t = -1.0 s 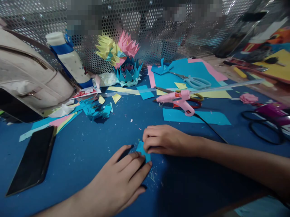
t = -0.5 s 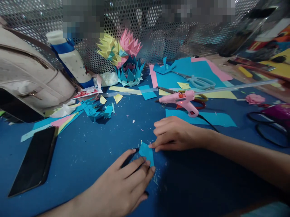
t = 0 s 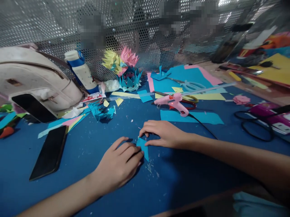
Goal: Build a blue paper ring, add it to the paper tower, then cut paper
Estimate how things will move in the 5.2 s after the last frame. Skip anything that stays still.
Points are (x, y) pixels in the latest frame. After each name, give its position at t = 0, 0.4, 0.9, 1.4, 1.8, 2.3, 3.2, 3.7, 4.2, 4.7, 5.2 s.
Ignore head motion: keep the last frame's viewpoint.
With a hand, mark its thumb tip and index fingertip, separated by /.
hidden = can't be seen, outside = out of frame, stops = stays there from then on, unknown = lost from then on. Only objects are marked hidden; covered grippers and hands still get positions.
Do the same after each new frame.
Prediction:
blue folded paper triangle: (143, 148) (144, 150) (145, 151) (145, 150) (145, 151) (144, 151) (146, 152) (147, 155) (143, 154) (142, 152) (141, 150)
left hand: (139, 159)/(145, 154) (136, 156)/(143, 150) (134, 156)/(144, 150) (135, 157)/(144, 149) (137, 160)/(143, 151) (134, 160)/(142, 150) (134, 160)/(144, 153) (138, 152)/(143, 150) (138, 148)/(141, 150) (134, 149)/(138, 151) (139, 144)/(139, 142)
right hand: (145, 144)/(141, 138) (145, 145)/(145, 142) (143, 143)/(144, 142) (144, 143)/(147, 143) (147, 142)/(146, 146) unknown

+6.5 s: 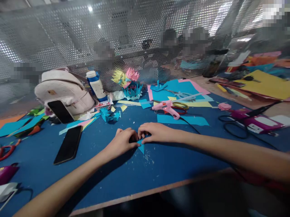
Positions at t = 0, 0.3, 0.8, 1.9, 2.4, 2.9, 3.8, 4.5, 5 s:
blue folded paper triangle: (141, 146) (141, 147) (136, 136) (140, 133) (140, 132) (128, 124) (120, 131) stops
yellow folded paper triangle: (124, 108) (124, 108) (124, 108) (124, 108) (124, 108) (124, 108) (129, 122) (135, 132) (141, 145)
left hand: (140, 145)/(136, 141) (139, 145)/(135, 143) (137, 131)/(133, 135) (140, 130)/(137, 136) (140, 128)/(135, 136) (127, 125)/(129, 118) (121, 121)/(125, 115) (136, 131)/(135, 132) (135, 143)/(138, 144)
right hand: (142, 143)/(141, 140) (141, 144)/(141, 141) (138, 134)/(142, 136) (135, 130)/(144, 138) (136, 126)/(145, 136) (132, 116)/(131, 117) (129, 122)/(127, 122) (141, 132)/(140, 133) (144, 139)/(143, 142)

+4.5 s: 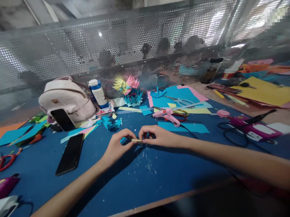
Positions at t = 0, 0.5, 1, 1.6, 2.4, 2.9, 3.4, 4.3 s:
yellow folded paper triangle: (136, 140) (142, 153) (143, 153) (143, 152) (143, 152) (143, 153) (145, 155) (143, 151)
left hand: (138, 141)/(136, 142) (137, 153)/(140, 153) (136, 156)/(140, 152) (137, 160)/(142, 154) (132, 153)/(137, 153) (134, 152)/(140, 151) (138, 160)/(143, 152) (143, 167)/(147, 151)
right hand: (143, 142)/(141, 143) (145, 149)/(144, 152) (146, 149)/(145, 150) (145, 145)/(145, 147) stops

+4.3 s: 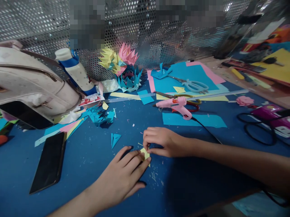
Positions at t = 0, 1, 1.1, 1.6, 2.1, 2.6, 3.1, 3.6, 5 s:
yellow folded paper triangle: (145, 154) (145, 154) (145, 154) (145, 157) (145, 157) (145, 156) (145, 157) (143, 153) (140, 143)
left hand: (148, 186)/(151, 159) (145, 182)/(151, 162) (145, 181)/(151, 163) (143, 181)/(150, 163) (143, 179)/(150, 162) (139, 166)/(147, 161) (143, 158)/(143, 159) (144, 153)/(138, 153) (138, 140)/(135, 147)
right hand: (148, 151)/(147, 151) (153, 152)/(151, 153) (154, 154)/(154, 154) (145, 151)/(145, 152) (145, 155)/(144, 151) (148, 154)/(148, 150) (150, 161)/(147, 156) (145, 157)/(145, 150) (139, 147)/(145, 156)

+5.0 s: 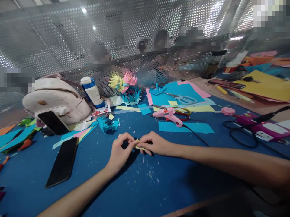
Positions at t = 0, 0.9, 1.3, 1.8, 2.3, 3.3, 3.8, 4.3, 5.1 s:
blue folded paper triangle: (118, 143) (118, 143) (118, 143) (118, 143) (118, 143) (118, 143) (118, 143) (118, 146) (124, 149)
yellow folded paper triangle: (139, 145) (133, 133) (130, 128) stops
blue paper ring: (108, 125) (108, 125) (109, 125) (116, 124) (122, 133) (124, 135) (101, 122) (98, 121) (104, 121)
left hand: (136, 139)/(134, 145) (123, 135)/(124, 134) (106, 131)/(104, 134) (107, 136)/(106, 135) (103, 155)/(116, 127) (110, 135)/(114, 140) (89, 125)/(90, 123) (87, 124)/(85, 132) (92, 125)/(91, 129)
right hand: (136, 144)/(142, 154) (136, 140)/(138, 144) (131, 129)/(130, 125) (124, 138)/(119, 122) (135, 142)/(135, 141) (128, 129)/(127, 134) (117, 125)/(113, 122) (116, 149)/(115, 145) (123, 151)/(120, 148)

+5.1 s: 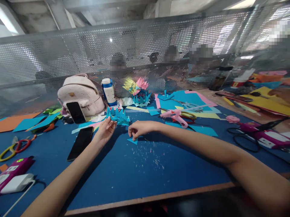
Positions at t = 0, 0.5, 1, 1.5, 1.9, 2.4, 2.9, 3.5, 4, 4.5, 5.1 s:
blue folded paper triangle: (133, 140) (135, 144) (138, 145) (137, 119) (138, 123) (138, 128) (137, 129) (138, 131) (145, 130) (146, 137) (146, 137)
blue paper ring: (117, 116) (117, 117) (101, 104) (118, 117) (129, 125) (130, 125) (130, 126) (131, 127) (129, 124) (128, 122) (125, 121)
pink glue gun: (175, 116) (175, 116) (175, 116) (175, 116) (175, 116) (175, 116) (175, 116) (175, 116) (175, 116) (176, 116) (172, 109)
left hand: (111, 115)/(110, 118) (110, 117)/(111, 114) (96, 106)/(97, 111) (121, 122)/(117, 123) (133, 131)/(129, 130) (134, 132)/(130, 132) (135, 132)/(130, 132) (135, 132)/(132, 133) (129, 129)/(121, 133) (128, 128)/(119, 132) (128, 128)/(126, 126)
right hand: (134, 141)/(131, 138) (137, 144)/(134, 141) (138, 144)/(135, 142) (138, 121)/(141, 120) (139, 122)/(142, 123) (137, 130)/(140, 129) (136, 129)/(139, 134) (137, 134)/(137, 134) (146, 130)/(145, 129) (183, 121)/(192, 125) (167, 114)/(168, 117)

